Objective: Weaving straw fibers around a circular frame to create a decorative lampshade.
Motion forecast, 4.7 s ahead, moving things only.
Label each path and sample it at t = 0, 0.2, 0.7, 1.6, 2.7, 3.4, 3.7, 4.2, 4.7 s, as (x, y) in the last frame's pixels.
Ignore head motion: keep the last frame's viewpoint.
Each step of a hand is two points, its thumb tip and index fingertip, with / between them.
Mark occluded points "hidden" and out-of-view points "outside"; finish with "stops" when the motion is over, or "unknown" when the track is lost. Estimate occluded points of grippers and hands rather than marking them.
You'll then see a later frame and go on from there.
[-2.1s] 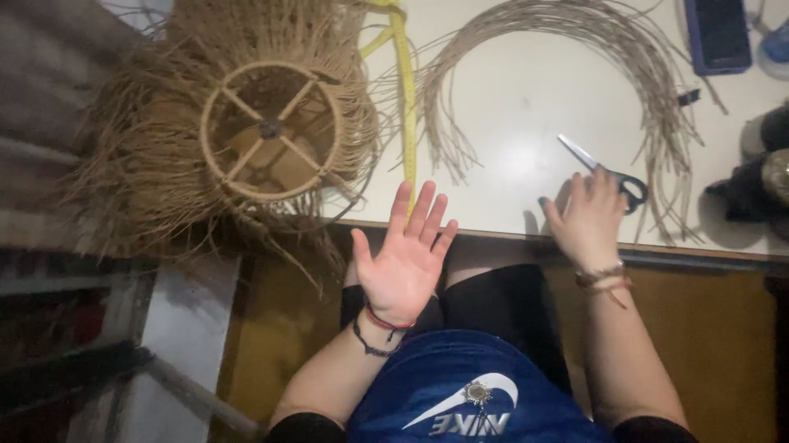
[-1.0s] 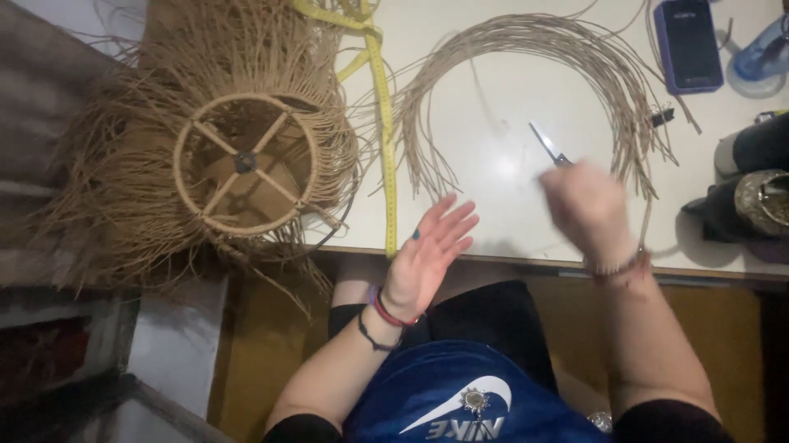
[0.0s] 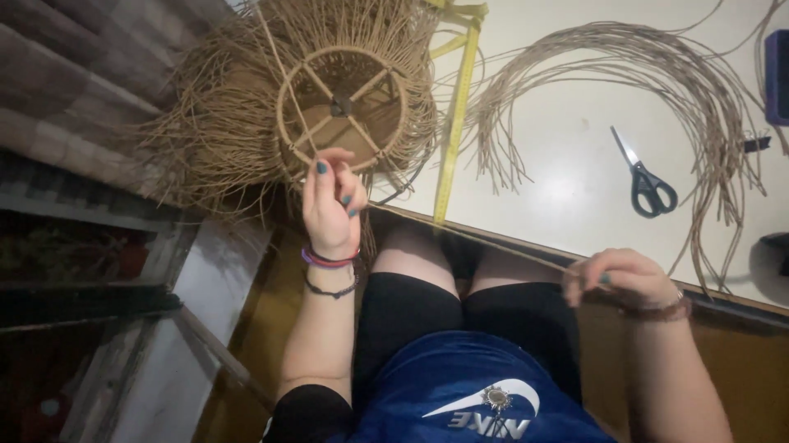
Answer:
woven straw lampshade: (320, 101) (320, 101) (320, 101) (320, 101) (320, 101) (320, 101) (320, 101) (320, 101) (328, 118)
single tan straw strand: (432, 223) (444, 245) (464, 271) (459, 260) (454, 272) (443, 290) (423, 290) (367, 287) (321, 239)
left hand: (321, 163)/(350, 160) (375, 209)/(397, 211) (452, 275)/(460, 260) (445, 253)/(465, 246) (427, 222)/(443, 244) (449, 301)/(435, 235) (425, 298)/(422, 271) (354, 294)/(366, 292) (321, 240)/(332, 249)
right hand: (607, 276)/(588, 293) (586, 217)/(583, 232) (477, 230)/(472, 252) (466, 255)/(449, 260) (465, 279)/(458, 281) (448, 288)/(445, 290) (423, 290)/(436, 300) (390, 270)/(413, 281) (357, 209)/(362, 208)

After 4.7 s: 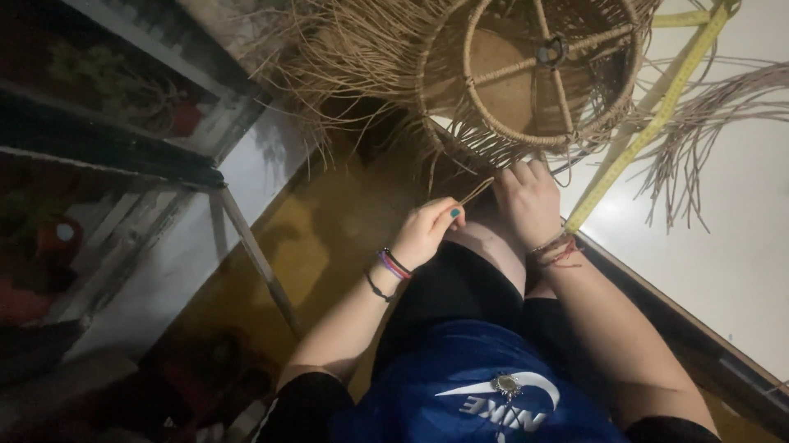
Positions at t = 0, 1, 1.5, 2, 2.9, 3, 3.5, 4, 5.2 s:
woven straw lampshade: (512, 59) (507, 82) stops
single tan straw strand: (459, 207) (477, 243) (497, 261) (494, 259) (500, 255) (502, 251) (495, 230) (458, 266) (453, 239)
left hand: (459, 208)/(466, 222) (482, 227)/(493, 219) (472, 203)/(477, 183) (482, 217)/(486, 209) (492, 216)/(491, 212) (483, 212)/(485, 205) (487, 214)/(486, 208) (475, 218)/(467, 197) (456, 226)/(457, 236)
right hand: (498, 183)/(506, 185) (472, 256)/(468, 256) (492, 251)/(490, 262) (497, 234)/(492, 242) (496, 223)/(497, 209) (509, 225)/(499, 210) (482, 249)/(484, 262) (493, 208)/(491, 190) (466, 198)/(482, 198)

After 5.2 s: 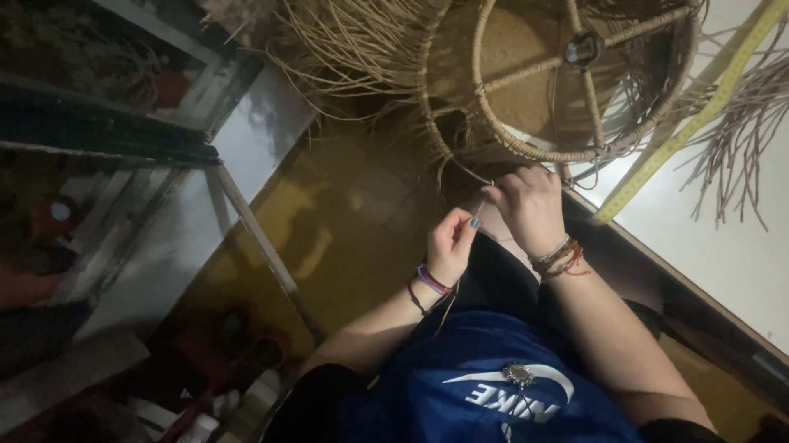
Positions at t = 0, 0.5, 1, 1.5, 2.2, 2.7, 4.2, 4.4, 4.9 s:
woven straw lampshade: (534, 55) (538, 55) (536, 55) (535, 52) (535, 52) (537, 50) (533, 26) stops
single tan straw strand: (469, 234) (471, 214) (459, 199) (448, 196) (441, 187) (430, 175) hidden hidden hidden
single tan straw strand: hidden hidden hidden hidden hidden hidden hidden outside (733, 253)
left hand: (473, 220)/(474, 231) (473, 208)/(481, 191) (471, 184)/(473, 177) (451, 167)/(458, 169) (453, 161)/(453, 162) (424, 171)/(423, 172) outside outside (639, 210)/(608, 246)
right hand: (485, 188)/(502, 188) (497, 189)/(504, 183) (506, 193)/(486, 175) (506, 195)/(490, 176) (474, 184)/(451, 162) (502, 209)/(489, 180) outside outside outside

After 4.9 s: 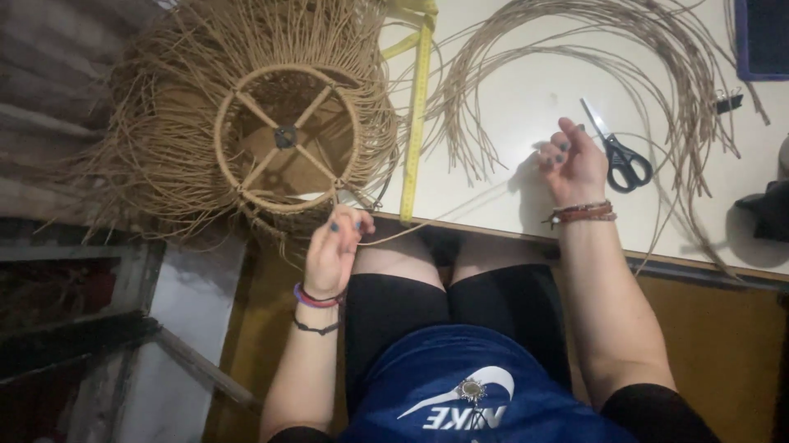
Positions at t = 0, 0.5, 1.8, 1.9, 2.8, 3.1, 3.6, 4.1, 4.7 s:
single tan straw strand: (462, 206) (448, 281) (418, 281) (419, 280) (380, 232) (377, 251) (358, 336) (336, 308) (340, 286)
left hand: (336, 220)/(349, 251) (454, 209)/(461, 231) (405, 228)/(432, 218) (407, 231)/(432, 221) (301, 166)/(320, 160) (277, 193)/(302, 181) (418, 334)/(407, 275) (343, 307)/(353, 325) (311, 251)/(320, 240)
right hand: (575, 126)/(561, 121) (451, 249)/(446, 229) (424, 274)/(423, 277) (428, 272)/(429, 276) (470, 300)/(474, 310) (472, 291)/(477, 302) (416, 322)/(429, 324) (354, 278)/(377, 289) (338, 283)/(337, 295)

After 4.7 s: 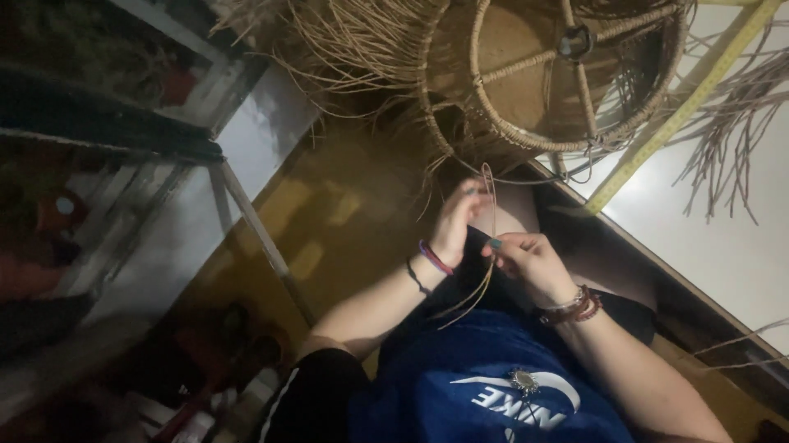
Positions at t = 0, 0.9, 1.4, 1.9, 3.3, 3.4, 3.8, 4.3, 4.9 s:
single tan straw strand: (493, 247) (498, 243) (487, 248) (498, 197) (453, 210) (453, 210) (449, 212) (453, 193) (441, 184)
left hand: (479, 193)/(487, 184) (503, 200)/(501, 202) (494, 195)/(491, 190) (495, 196)/(492, 191) (453, 214)/(460, 210) (451, 214)/(461, 212) (444, 217)/(454, 211) (462, 177)/(471, 179) (447, 163)/(448, 163)
right hand: (491, 243)/(484, 253) (495, 203)/(492, 219) (511, 221)/(505, 199) (492, 227)/(486, 239) (464, 185)/(484, 177) (466, 178)/(487, 178) (473, 180)/(484, 177) (487, 179)/(477, 169) (479, 178)/(454, 148)

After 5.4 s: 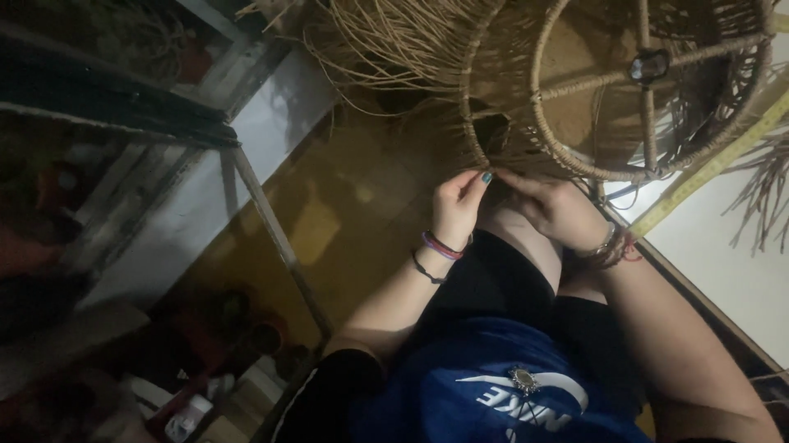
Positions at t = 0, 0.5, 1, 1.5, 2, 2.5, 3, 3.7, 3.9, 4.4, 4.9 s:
left hand: (487, 172)/(490, 173) (488, 169)/(490, 171) (464, 181)/(468, 179) (473, 164)/(480, 151) (500, 180)/(497, 160) (505, 187)/(499, 174) (450, 166)/(447, 149) (471, 152)/(465, 143) (468, 152)/(465, 144) (475, 167)/(471, 165) (492, 178)/(483, 178)
right hand: (513, 201)/(495, 171) (512, 190)/(490, 166) (535, 209)/(524, 187) (533, 215)/(534, 198) (542, 208)/(547, 209) (542, 214)/(543, 209) (553, 225)/(551, 211) stops

